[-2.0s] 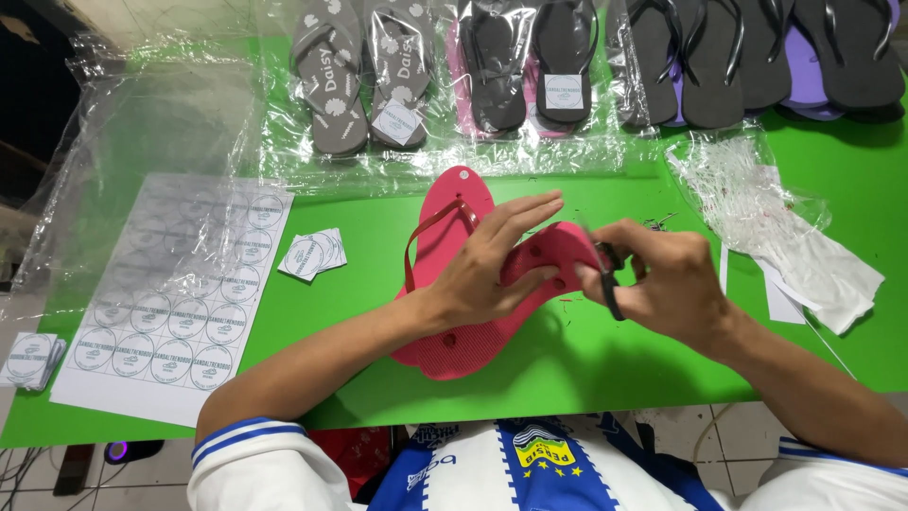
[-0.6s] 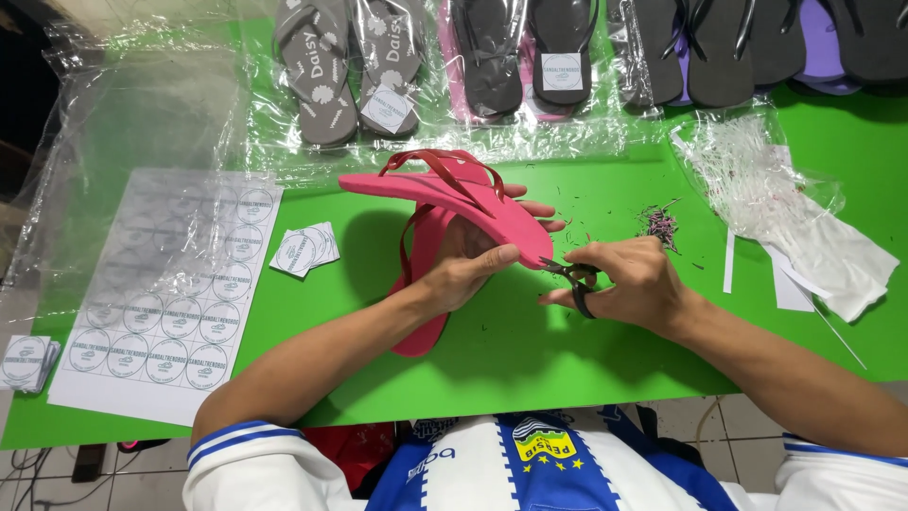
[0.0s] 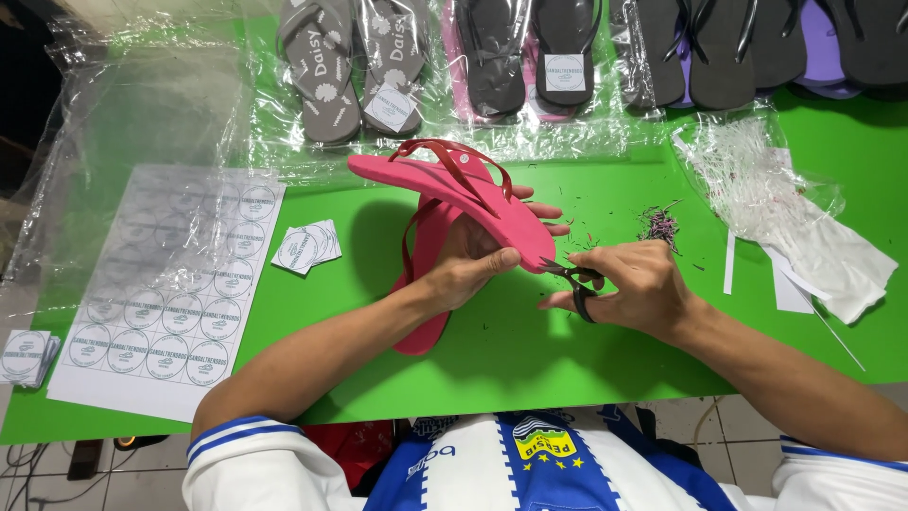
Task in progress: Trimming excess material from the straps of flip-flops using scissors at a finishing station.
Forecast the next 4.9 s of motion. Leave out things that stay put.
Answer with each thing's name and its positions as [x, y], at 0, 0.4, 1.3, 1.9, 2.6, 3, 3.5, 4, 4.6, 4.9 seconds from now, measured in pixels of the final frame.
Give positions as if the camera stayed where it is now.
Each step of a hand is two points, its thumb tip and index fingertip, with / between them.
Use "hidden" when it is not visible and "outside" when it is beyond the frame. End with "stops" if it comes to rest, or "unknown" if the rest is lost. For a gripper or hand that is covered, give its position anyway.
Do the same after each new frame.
pink flip-flop with red straps: [457, 189] [456, 189] [452, 185] [444, 187] [439, 194] [436, 192] [434, 195] [434, 196] [439, 190] [440, 190]
left hand: [522, 255]/[531, 192] [521, 253]/[529, 196] [522, 248]/[524, 194] [530, 258]/[523, 193] [531, 263]/[521, 192] [536, 263]/[521, 192] [539, 269]/[521, 197] [543, 270]/[524, 198] [547, 274]/[528, 201] [548, 276]/[529, 202]

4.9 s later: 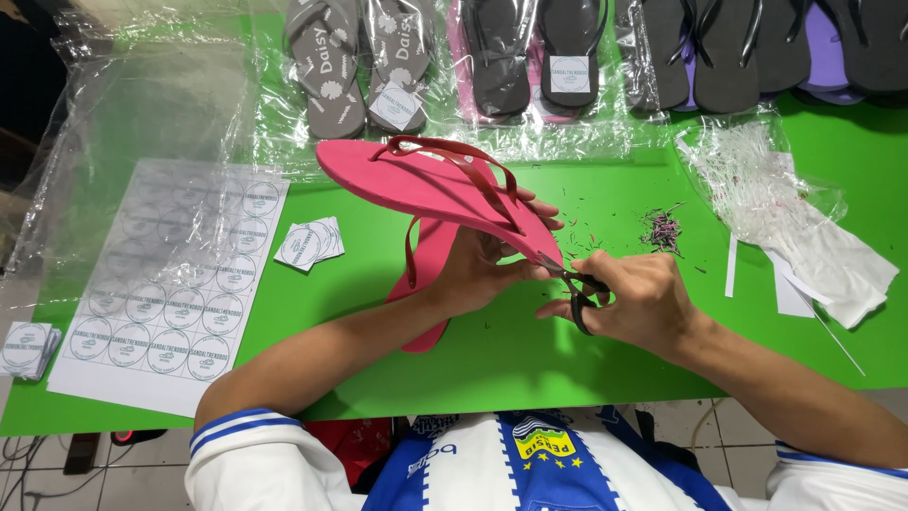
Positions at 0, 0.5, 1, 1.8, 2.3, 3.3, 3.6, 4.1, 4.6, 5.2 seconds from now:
pink flip-flop with red straps: [444, 189] [446, 187] [450, 180] [460, 184] [555, 161] [548, 226] [547, 233] [560, 242] [537, 205] [523, 192]
black-handled scissors: [573, 278] [573, 276] [573, 277] [570, 278] [640, 238] [608, 263] [610, 253] [617, 255] [637, 249] [587, 259]
left hand: [551, 275]/[533, 202] [553, 279]/[537, 201] [555, 280]/[542, 198] [559, 283]/[557, 224] [567, 293]/[556, 210] [581, 324]/[563, 242] [572, 341]/[551, 238] [590, 352]/[549, 245] [557, 290]/[533, 215] [563, 269]/[517, 203]
right hand: [544, 301]/[580, 273] [546, 301]/[579, 273] [545, 299]/[581, 272] [545, 290]/[579, 270] [589, 237]/[617, 187] [572, 264]/[573, 222] [571, 258]/[576, 222] [571, 256]/[586, 223] [584, 260]/[630, 206] [557, 294]/[597, 253]

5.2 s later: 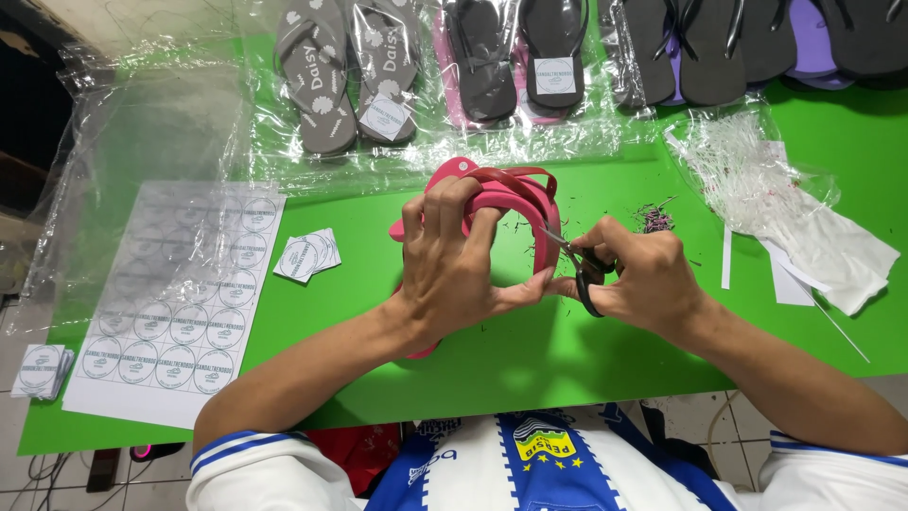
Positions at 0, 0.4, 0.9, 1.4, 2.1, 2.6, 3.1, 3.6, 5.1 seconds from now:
pink flip-flop with red straps: [505, 196] [498, 202] [497, 190] [489, 194] [497, 212] [500, 213] [500, 208] [498, 199] [504, 199]
black-handled scissors: [576, 258] [571, 261] [567, 261] [563, 277] [578, 258] [579, 260] [579, 260] [579, 260] [596, 248]
left hand: [549, 270]/[499, 207] [550, 266]/[498, 213] [546, 257]/[491, 204] [544, 276]/[481, 207] [553, 280]/[500, 237] [548, 286]/[502, 242] [538, 287]/[506, 242] [531, 288]/[508, 246] [523, 294]/[520, 246]
right hand: [547, 294]/[585, 252] [540, 318]/[584, 255] [538, 275]/[547, 231] [536, 318]/[543, 244] [565, 275]/[584, 252] [555, 290]/[587, 252] [557, 295]/[588, 255] [554, 294]/[586, 253] [548, 282]/[558, 206]

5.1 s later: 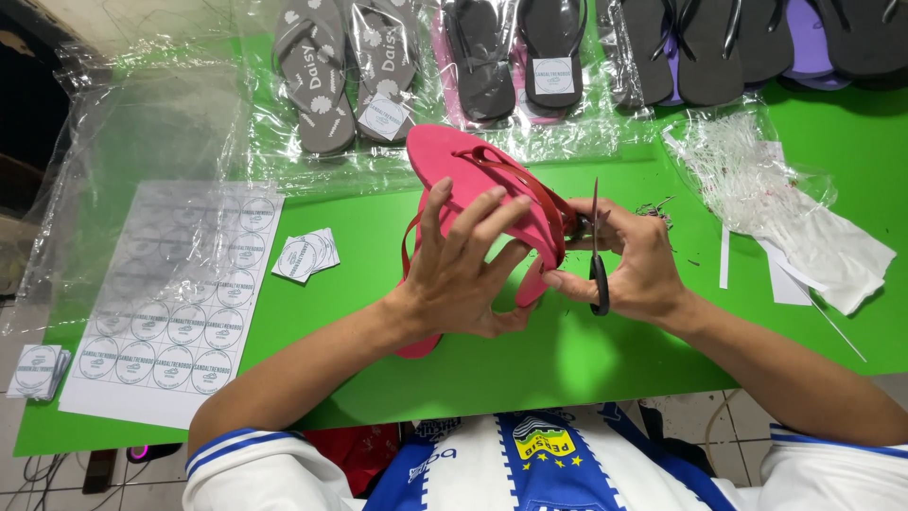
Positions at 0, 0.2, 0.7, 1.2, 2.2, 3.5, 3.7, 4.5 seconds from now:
pink flip-flop with red straps: [504, 199] [509, 201] [493, 174] [503, 185] [510, 208] [514, 210] [520, 216] [517, 207]
black-handled scissors: [596, 248] [592, 250] [627, 248] [581, 260] [579, 272] stops
left hand: [523, 294]/[520, 246] [546, 300]/[510, 230] [537, 275]/[498, 211] [531, 283]/[506, 210] [544, 292]/[504, 234] [534, 295]/[516, 245] [531, 293]/[521, 251] [514, 292]/[517, 253]
right hand: [547, 282]/[558, 207] [546, 284]/[559, 210] [572, 257]/[611, 197] [567, 252]/[569, 208] [562, 272]/[587, 261] [566, 271]/[587, 263] stops

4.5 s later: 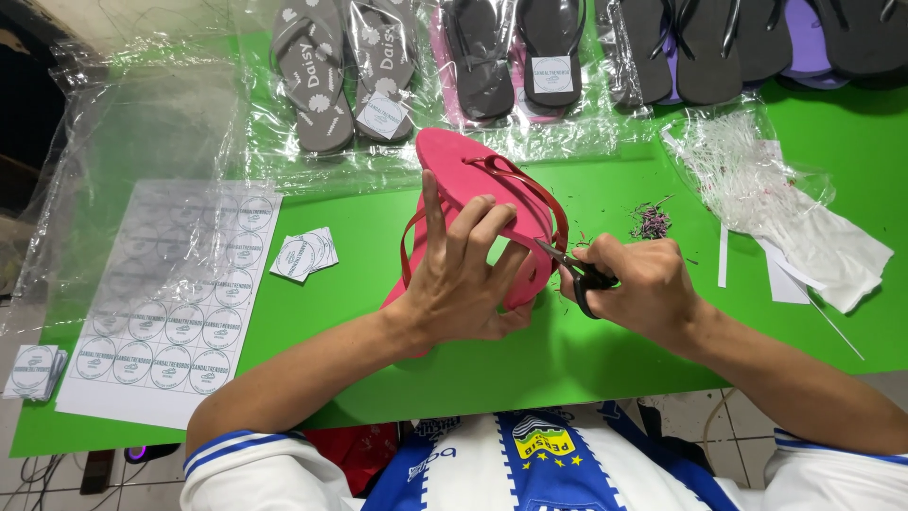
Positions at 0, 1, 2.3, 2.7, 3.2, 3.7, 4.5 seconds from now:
pink flip-flop with red straps: [518, 206] [519, 204] [522, 226] [519, 214] [521, 213] [525, 221] [530, 227]
black-handled scissors: [575, 268] [576, 270] [573, 293] [577, 271] stops
left hand: [514, 291]/[518, 252] [510, 292]/[520, 257] [563, 326]/[518, 249] [539, 307]/[514, 229] [538, 305]/[515, 243] [554, 304]/[514, 256] [560, 305]/[522, 251]
right hand: [568, 264]/[587, 265] [573, 265]/[591, 266] [553, 290]/[569, 270] [545, 322]/[583, 261] [550, 303]/[594, 266] [546, 321]/[591, 267] [555, 296]/[596, 265]

